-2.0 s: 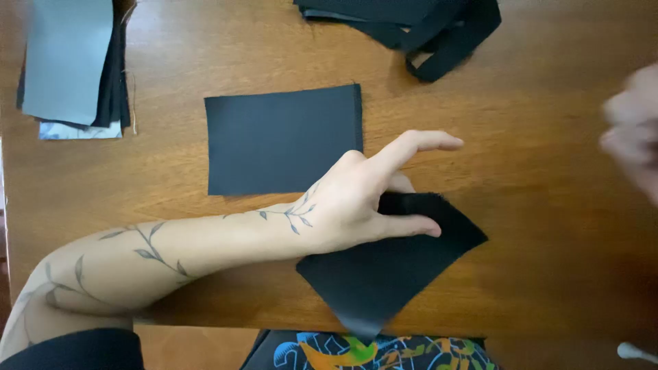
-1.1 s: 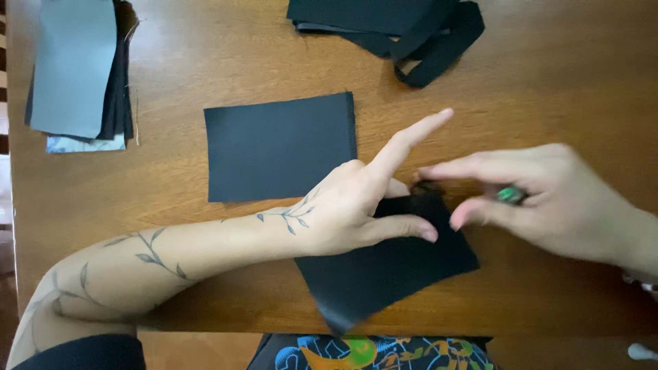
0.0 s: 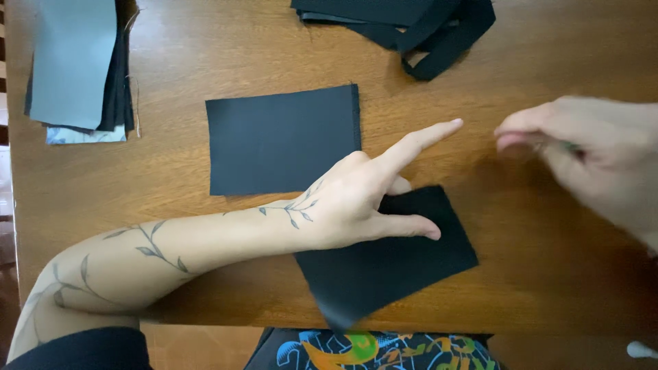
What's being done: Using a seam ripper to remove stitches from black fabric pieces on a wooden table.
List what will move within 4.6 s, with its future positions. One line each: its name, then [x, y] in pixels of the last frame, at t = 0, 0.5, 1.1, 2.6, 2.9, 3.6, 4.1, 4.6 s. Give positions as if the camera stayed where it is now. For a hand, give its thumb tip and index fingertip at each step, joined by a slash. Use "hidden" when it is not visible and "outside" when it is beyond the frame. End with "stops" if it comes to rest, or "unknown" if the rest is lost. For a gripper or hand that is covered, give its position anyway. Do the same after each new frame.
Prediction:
black fabric piece: [382, 259] [382, 259] [389, 262] [392, 257] [382, 260] [387, 258] [393, 255] [401, 240]
green seam ripper: [571, 150] [548, 163] [520, 180] [506, 186] [569, 136] [529, 164] [506, 186] [542, 162]
left hand: [440, 234]/[450, 122] [439, 236]/[449, 121] [444, 242]/[454, 121] [445, 229]/[455, 120] [438, 233]/[451, 128] [445, 232]/[452, 125] [444, 217]/[449, 124] [431, 182]/[443, 173]
right hand: [525, 129]/[496, 130] [597, 71]/[590, 92] [444, 192]/[448, 188] [456, 200]/[461, 199] [497, 151]/[507, 159] [475, 156]/[479, 166] [455, 194]/[458, 180] [488, 155]/[486, 153]

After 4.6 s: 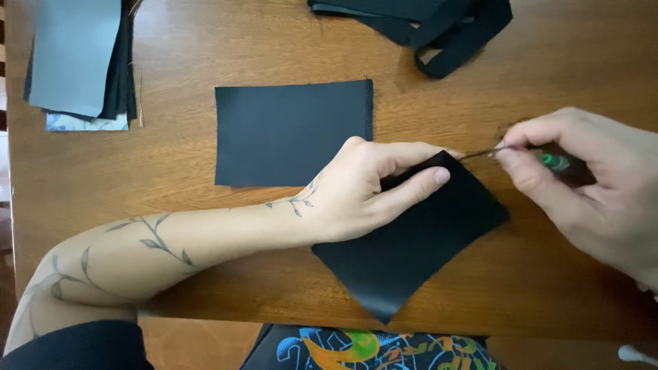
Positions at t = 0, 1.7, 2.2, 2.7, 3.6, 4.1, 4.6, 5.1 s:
black fabric piece: [409, 236] [416, 252] [423, 258] [432, 247] [421, 263] [429, 262] [436, 259] [433, 253]
green seam ripper: [555, 161] hidden hidden outside [552, 216] [484, 224] [604, 185] hidden
left hand: [442, 178]/[454, 169] [443, 203]/[470, 157] [441, 202]/[469, 172] [451, 194]/[468, 174] [449, 218]/[454, 212] [452, 205]/[459, 222] [445, 210]/[454, 217] [443, 202]/[452, 217]

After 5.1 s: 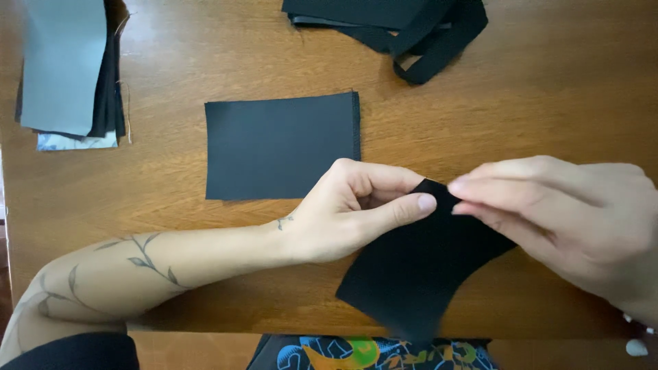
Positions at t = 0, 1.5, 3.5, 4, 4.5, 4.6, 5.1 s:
black fabric piece: [422, 257] [453, 228] [423, 318] [443, 293] [425, 255] [421, 257] [406, 258]
green seam ripper: hidden outside hidden hidden outside [633, 177] [547, 193]
left hand: [429, 205]/[440, 219] [424, 187]/[422, 192] [424, 313]/[449, 297] [452, 253]/[458, 248] [443, 214]/[448, 186] [443, 214]/[446, 189] [441, 219]/[442, 205]
right hand: [463, 211]/[456, 189] [610, 91]/[598, 97] [529, 258]/[500, 298] unknown

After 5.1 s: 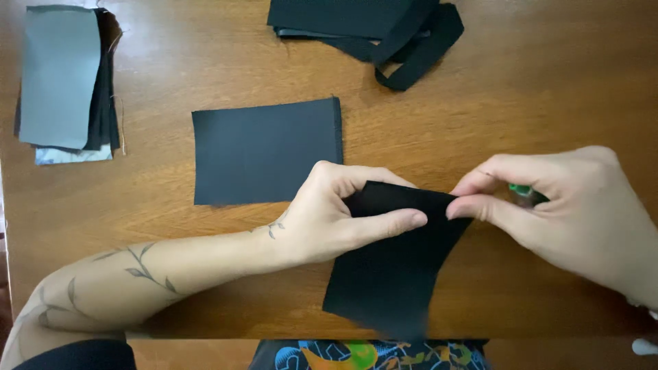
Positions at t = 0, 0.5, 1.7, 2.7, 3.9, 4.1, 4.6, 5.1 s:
black fabric piece: [391, 259] [394, 252] [383, 272] [389, 270] [406, 267] [406, 264] [403, 260] [400, 250]
green seam ripper: [524, 191] [557, 186] hidden [463, 242] [537, 190] [518, 198] [571, 148] [614, 175]
left hand: [421, 221]/[423, 206] [420, 217]/[421, 202] [421, 248]/[433, 232] [411, 231]/[416, 243] [414, 229]/[443, 210] [414, 225]/[433, 227] [410, 222]/[434, 217] [414, 234]/[432, 178]
right hand: [450, 210]/[460, 205] [474, 179]/[465, 172] [437, 214]/[419, 210] [420, 214]/[414, 199] [451, 207]/[450, 182] [438, 198]/[442, 202] [495, 141]/[497, 161] [519, 179]/[507, 169]

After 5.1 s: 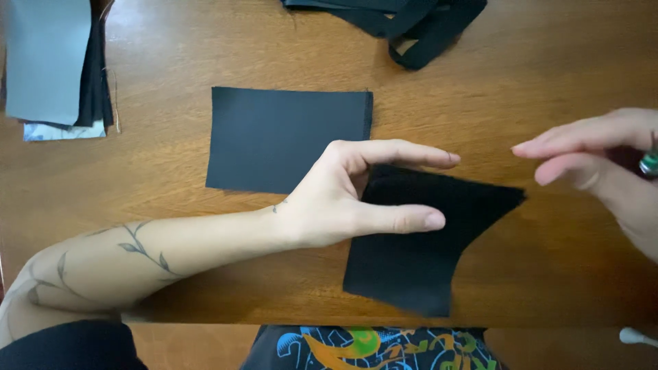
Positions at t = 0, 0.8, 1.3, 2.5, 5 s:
green seam ripper: [649, 163] [624, 176] [589, 193] [597, 178] hidden
left hand: [433, 222]/[452, 163] [431, 201]/[446, 180] [432, 198]/[448, 179] [431, 195]/[441, 182] [425, 204]/[430, 112]
right hand: [541, 167]/[528, 155] [529, 160]/[528, 168] [493, 172]/[493, 167] [487, 179]/[485, 164] [533, 171]/[542, 128]

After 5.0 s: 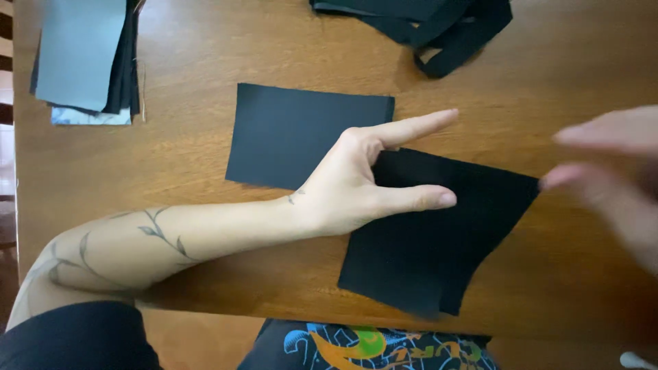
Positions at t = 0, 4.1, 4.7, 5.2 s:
black fabric piece: [432, 230] [69, 15] stops
black fabric piece: hidden [325, 113] [451, 231] [424, 228]
green seam ripper: hidden [652, 71] [621, 116] [584, 151]
left hand: [447, 202]/[455, 113] [359, 79]/[330, 23] [434, 197]/[474, 124] [419, 180]/[464, 136]
right hand: [551, 178]/[564, 136] [632, 74]/[579, 66] [647, 126]/[610, 98] [593, 139]/[542, 143]

